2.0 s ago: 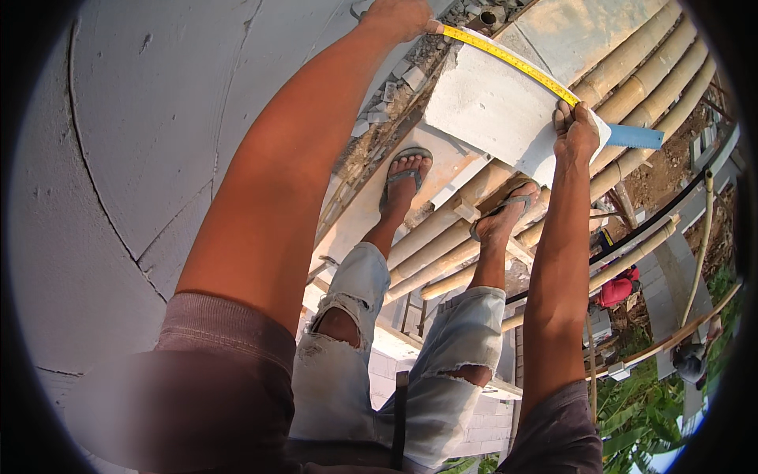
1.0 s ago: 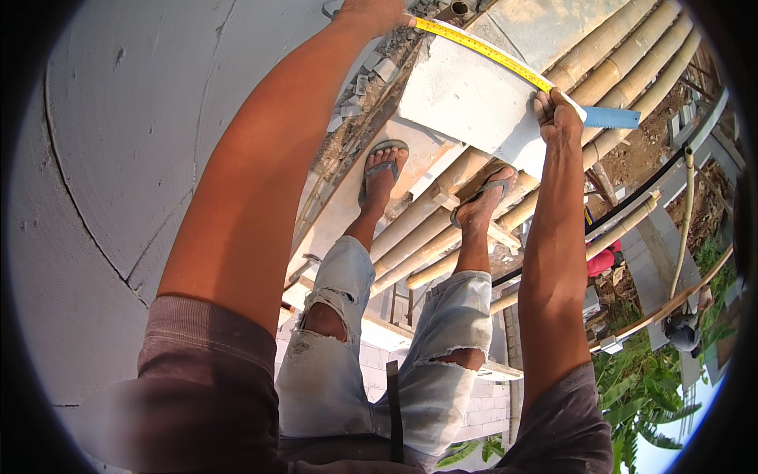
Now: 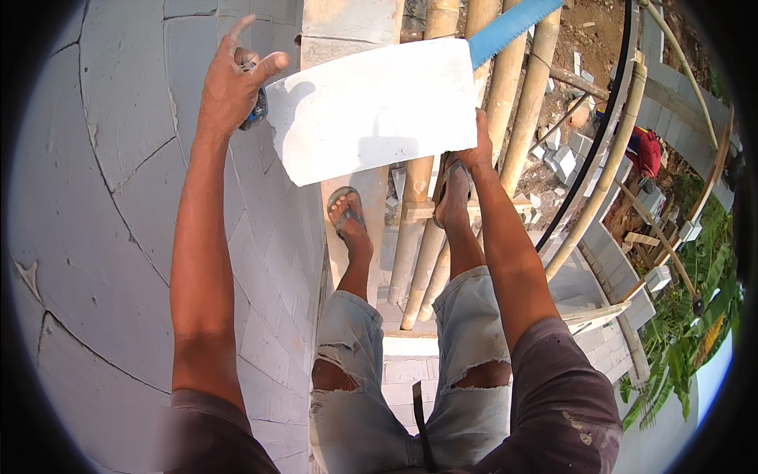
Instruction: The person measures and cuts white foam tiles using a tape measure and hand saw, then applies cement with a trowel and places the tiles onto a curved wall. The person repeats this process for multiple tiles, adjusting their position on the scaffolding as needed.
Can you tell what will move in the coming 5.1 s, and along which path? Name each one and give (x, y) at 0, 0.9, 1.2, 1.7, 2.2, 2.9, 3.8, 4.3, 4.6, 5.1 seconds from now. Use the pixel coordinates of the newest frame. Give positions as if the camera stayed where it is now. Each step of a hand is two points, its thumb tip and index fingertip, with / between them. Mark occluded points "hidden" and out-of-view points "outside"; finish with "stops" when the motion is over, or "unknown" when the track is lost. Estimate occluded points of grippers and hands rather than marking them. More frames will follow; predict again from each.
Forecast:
blue and grey tape measure: (251, 107) outside stops
blue hand saw with green handle: (507, 27) (507, 27) (507, 27) (523, 34) (517, 39) (459, 127) (458, 121) (454, 160) (453, 77) (438, 71)
left hand: (295, 62)/(247, 25) (297, 96)/(253, 88) (296, 88)/(253, 84) (296, 89)/(261, 86) (316, 67)/(265, 63) (338, 84)/(274, 43) (342, 85)/(278, 45) (337, 86)/(274, 47) (341, 88)/(282, 45) (341, 90)/(281, 49)
right hand: (453, 127)/(464, 106) (434, 103)/(440, 105) (461, 85)/(463, 90) (464, 66)/(462, 59) (464, 100)/(474, 81) (427, 236)/(433, 235) (422, 215)/(440, 212) (425, 276)/(435, 270) (421, 170)/(432, 177) (431, 191)/(457, 181)

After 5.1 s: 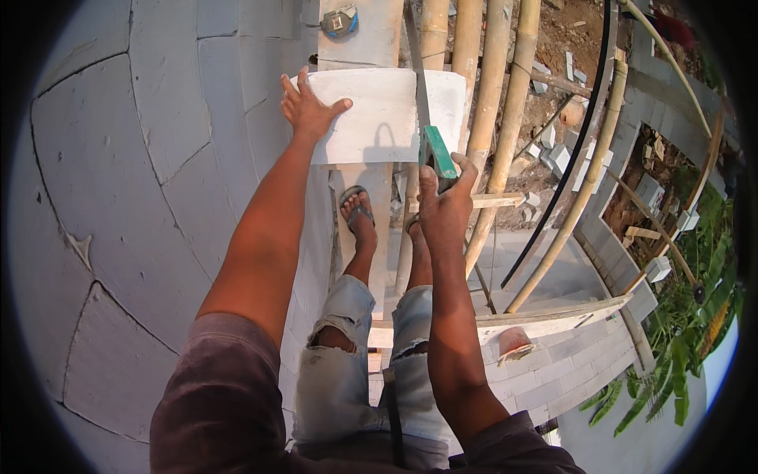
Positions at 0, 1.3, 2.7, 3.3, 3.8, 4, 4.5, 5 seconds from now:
blue hand saw with green handle: (423, 101) (427, 98) (421, 150) (418, 214) (418, 195) (422, 185) (420, 195) (423, 173)
left hand: (352, 103)/(300, 68) (375, 127)/(330, 71) (366, 126)/(326, 76) (359, 126)/(319, 76) (362, 129)/(324, 76) (361, 129)/(323, 78) (363, 124)/(317, 69) (368, 127)/(323, 70)
right hand: (424, 181)/(445, 173) (428, 152)/(448, 135) (419, 201)/(437, 180) (413, 298)/(429, 275) (418, 281)/(434, 260) (421, 265)/(434, 247) (419, 262)/(432, 239) (425, 235)/(440, 210)

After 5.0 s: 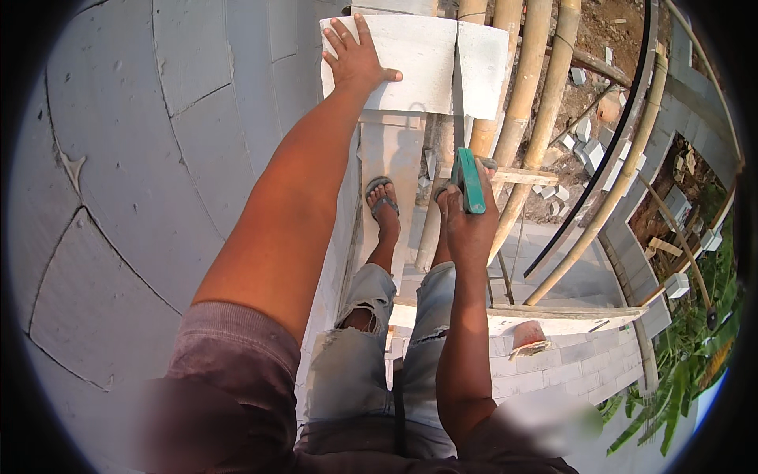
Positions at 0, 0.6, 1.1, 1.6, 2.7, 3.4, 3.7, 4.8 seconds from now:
large white foam block: (403, 65) (400, 65) (398, 65) (398, 64) (389, 62) (396, 63) (388, 60) (382, 61)
blue hand saw with green handle: (459, 118) (453, 113) (451, 158) (449, 150) (459, 174) (462, 123) (466, 162) (467, 169)
right hand: (457, 189)/(476, 162) (450, 182)/(470, 154) (451, 257)/(470, 231) (444, 245)/(463, 220) (442, 257)/(461, 234) (441, 185)/(454, 163) (436, 225)/(455, 203) (443, 253)/(456, 233)

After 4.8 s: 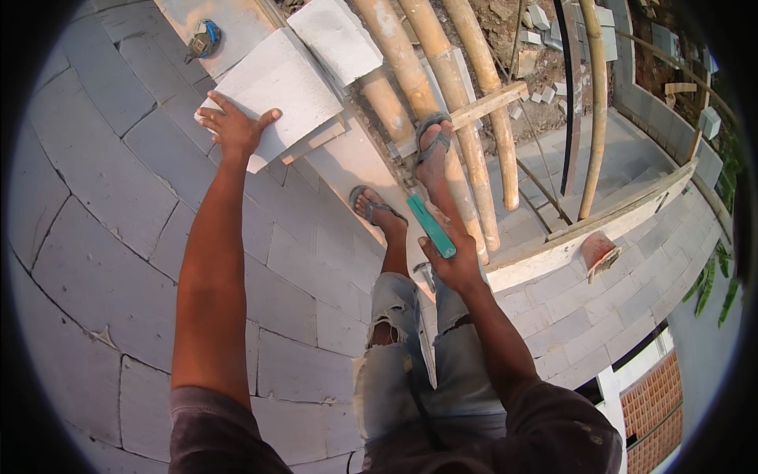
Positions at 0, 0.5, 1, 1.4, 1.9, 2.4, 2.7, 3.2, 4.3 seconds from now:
large white foam block: (272, 100) (272, 100) (271, 102) (273, 101) (273, 102) (273, 101) (274, 101) (274, 101) (258, 121)
blue hand saw with green handle: (381, 154) (359, 119) (353, 115) (341, 90) (451, 118) outside outside (434, 22) (434, 22)
left hand: (279, 110)/(209, 94) (279, 114)/(209, 99) (278, 114)/(209, 98) (279, 117)/(209, 102) (278, 118)/(209, 102) (284, 115)/(212, 99) (286, 115)/(212, 97) (285, 112)/(211, 97) (262, 114)/(207, 162)
right hand: (425, 241)/(429, 214) (401, 202)/(403, 169) (392, 208)/(391, 159) (374, 177)/(379, 136) (465, 193)/(479, 157) (390, 66)/(393, 26) (404, 78)/(404, 45) (350, 90)/(371, 77) (407, 159)/(411, 138)

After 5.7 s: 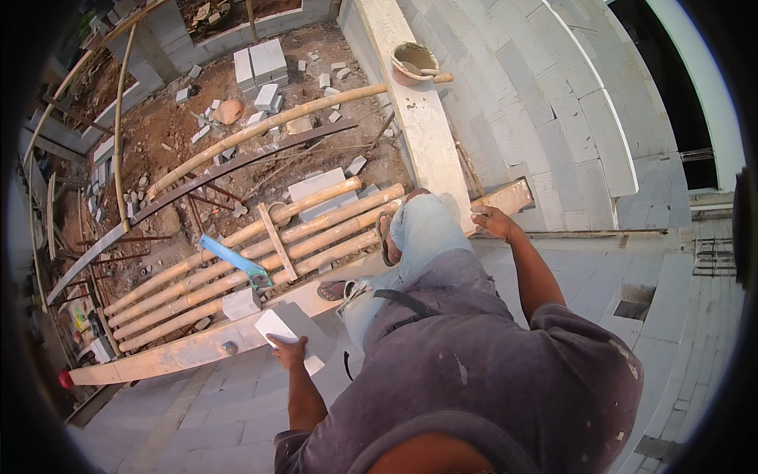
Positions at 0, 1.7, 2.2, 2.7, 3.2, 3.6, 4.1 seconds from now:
large white foam block: (288, 340) (442, 108) stops
cement bucket: (415, 64) (415, 64) (410, 67) (476, 62) (548, 121) (563, 138) (580, 132)
cement trowel with wooden handle: (415, 69) (415, 69) (415, 69) (432, 116) (487, 156) (518, 163) (509, 170)
left hand: (306, 342)/(266, 335) (448, 122)/(440, 101) (396, 80)/(396, 83) (453, 67)/(450, 67) (527, 111)/(522, 104) (550, 123)/(545, 117) (569, 120)/(568, 115)
right hand: (472, 218)/(472, 210) (532, 194)/(528, 201) (523, 181)/(520, 189) (486, 89)/(488, 89) (545, 134)/(544, 131) (568, 159)/(566, 156) (566, 154)/(562, 153)

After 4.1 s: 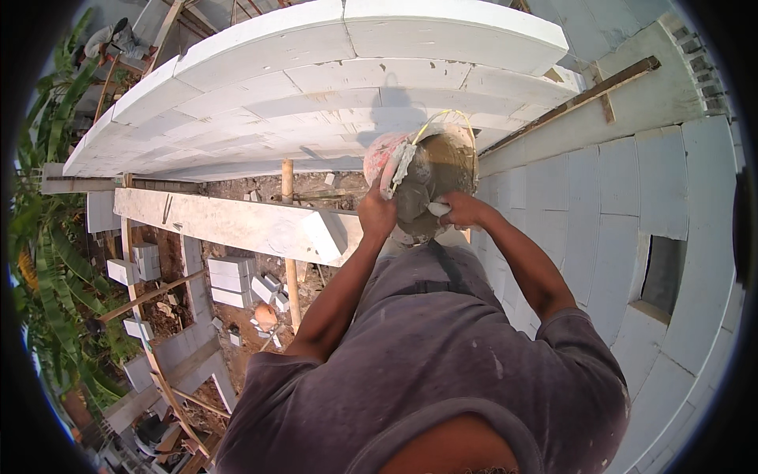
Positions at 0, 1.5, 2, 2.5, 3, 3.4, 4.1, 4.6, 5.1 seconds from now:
cement bucket: (420, 178) (413, 146) (402, 157) (438, 136) (469, 125) (447, 133) (427, 153) (421, 163) (408, 180)
cement trowel with wooden handle: (424, 205) (561, 94) (548, 94) (500, 138) (456, 151) (553, 115) (577, 93) (581, 91) (490, 136)
left hand: (394, 195)/(384, 177) (386, 169)/(374, 160) (383, 185)/(369, 174) (414, 157)/(403, 150) (443, 140)/(431, 130) (423, 155)/(411, 145) (410, 179)/(396, 179) (410, 192)/(393, 192) (405, 211)/(382, 216)
right hand: (444, 223)/(439, 209) (572, 96)/(568, 95) (562, 90)/(554, 84) (540, 142)/(531, 134) (502, 158)/(500, 150) (576, 137)/(576, 128) (584, 118)/(589, 111) (582, 114)/(590, 110) (512, 162)/(512, 151)

